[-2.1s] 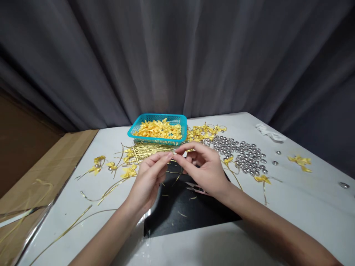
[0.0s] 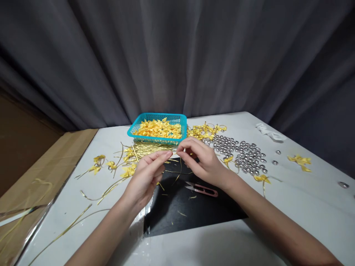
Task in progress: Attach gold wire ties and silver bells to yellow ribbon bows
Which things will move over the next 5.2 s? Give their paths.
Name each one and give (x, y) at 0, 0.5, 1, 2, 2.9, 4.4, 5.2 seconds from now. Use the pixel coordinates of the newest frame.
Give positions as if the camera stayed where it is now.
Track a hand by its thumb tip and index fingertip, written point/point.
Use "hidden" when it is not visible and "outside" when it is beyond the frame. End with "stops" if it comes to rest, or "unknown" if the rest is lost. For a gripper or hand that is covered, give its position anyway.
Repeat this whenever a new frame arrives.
gold wire tie: (175, 151) (176, 150) (174, 151) (167, 154) (170, 156) (173, 160) (156, 168)
left hand: (173, 152)/(171, 158) (174, 151)/(170, 157) (173, 152)/(171, 156) (170, 151)/(164, 158) (172, 152)/(168, 158) (170, 163)/(166, 161) (150, 139)/(144, 146)
right hand: (180, 152)/(178, 155) (185, 149)/(184, 154) (179, 162)/(174, 150) (167, 164)/(168, 166) (164, 165)/(166, 163) (188, 149)/(189, 152) (162, 178)/(159, 174)

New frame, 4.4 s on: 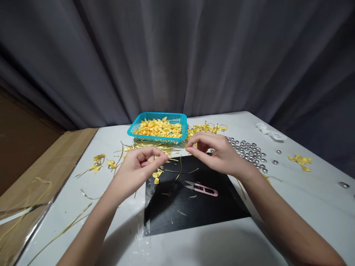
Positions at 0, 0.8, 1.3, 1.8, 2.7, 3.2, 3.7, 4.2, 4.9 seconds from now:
yellow ribbon bow: (157, 176) (157, 176) (157, 176) (157, 176) (167, 151) (170, 150) (171, 156) (170, 156) (173, 152)
gold wire tie: (173, 159) (156, 167) (165, 169) (198, 148) (182, 171) (181, 174) stops
left hand: (170, 162)/(166, 161) (150, 138)/(145, 145) (157, 139)/(152, 146) (159, 156)/(153, 160) (169, 150)/(163, 152) (171, 155)/(168, 151) (171, 159)/(167, 154) (171, 162)/(165, 152) (177, 162)/(172, 156)
right hand: (189, 148)/(189, 151) (162, 177)/(159, 173) (180, 177)/(173, 176) (204, 141)/(206, 139) (172, 159)/(171, 161) (172, 156)/(173, 158) (173, 161)/(173, 164) (173, 160)/(175, 164) (174, 158)/(173, 161)

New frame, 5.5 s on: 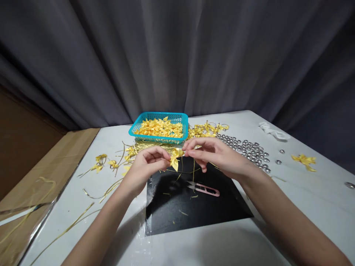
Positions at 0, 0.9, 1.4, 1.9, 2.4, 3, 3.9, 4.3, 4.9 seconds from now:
gold wire tie: (194, 170) (190, 172) (188, 173) (187, 160) (185, 160) (182, 160) (185, 161) stops
left hand: (171, 163)/(169, 160) (172, 150)/(178, 160) (175, 154)/(176, 159) (173, 158)/(172, 156) (184, 164)/(177, 158) (174, 159)/(167, 160) (174, 161)/(169, 160) (174, 161)/(170, 160) (167, 172)/(173, 169)
right hand: (184, 154)/(185, 157) (181, 161)/(173, 160) (193, 163)/(183, 163) (197, 164)/(190, 163) (191, 162)/(182, 163) (202, 164)/(186, 163) (204, 164)/(189, 163) (201, 164)/(188, 163) (195, 173)/(184, 171)

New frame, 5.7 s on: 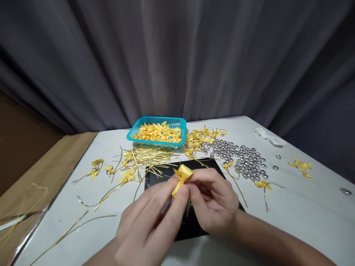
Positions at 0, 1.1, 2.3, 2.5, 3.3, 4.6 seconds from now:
yellow ribbon bow: (181, 177) (182, 169) (187, 182) (187, 182) (188, 180) (191, 185)
gold wire tie: (189, 205) (200, 182) (191, 183) (191, 184) (190, 185) hidden
right hand: (185, 184)/(182, 183) (197, 152)/(194, 156) (197, 188)/(190, 184) (197, 188)/(190, 185) (196, 191)/(190, 188) (194, 193)/(190, 191)

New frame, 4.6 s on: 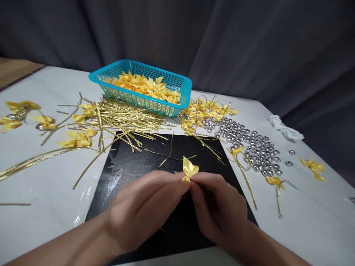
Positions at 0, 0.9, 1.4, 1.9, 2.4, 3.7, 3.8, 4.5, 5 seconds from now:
yellow ribbon bow: (189, 170) (186, 166) (191, 174) (188, 181) (186, 178) (165, 229) (164, 228) (162, 233) (160, 230)
gold wire tie: hidden hidden (197, 197) (201, 178) (221, 166) (189, 174) (186, 172) (193, 168) (184, 169)
silver bell: hidden hidden hidden hidden hidden hidden hidden (221, 132) (195, 158)
left hand: (173, 192)/(192, 185) (179, 184)/(189, 187) (181, 190)/(191, 196) (182, 189)/(184, 202) (177, 191)/(184, 201) (192, 171)/(186, 192) (189, 168)/(183, 191) (189, 173)/(184, 196) (186, 171)/(184, 192)
right hand: (194, 185)/(188, 181) (193, 178)/(191, 169) (201, 168)/(196, 177) (211, 164)/(204, 173) (282, 117)/(283, 122) (195, 162)/(187, 165) (206, 148)/(197, 145) (226, 132)/(219, 129) (200, 156)/(195, 147)

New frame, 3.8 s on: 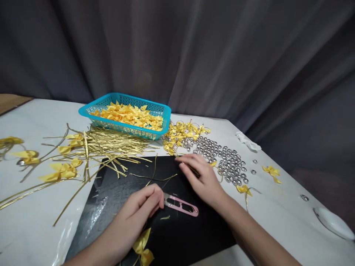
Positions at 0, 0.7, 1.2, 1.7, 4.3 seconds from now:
yellow ribbon bow: (144, 248) (142, 254) (141, 251) (141, 251) (161, 195)
gold wire tie: (164, 192) (169, 188) (162, 190) (163, 190) (217, 189)
silver bell: hidden (193, 154) (170, 179) (170, 180) (164, 196)
left hand: (166, 189)/(162, 210) (166, 193)/(162, 215) (164, 191)/(163, 211) (162, 191)/(162, 212) (167, 204)/(158, 190)
right hand: (181, 168)/(175, 166) (195, 154)/(192, 151) (173, 178)/(171, 169) (172, 180)/(173, 172) unknown

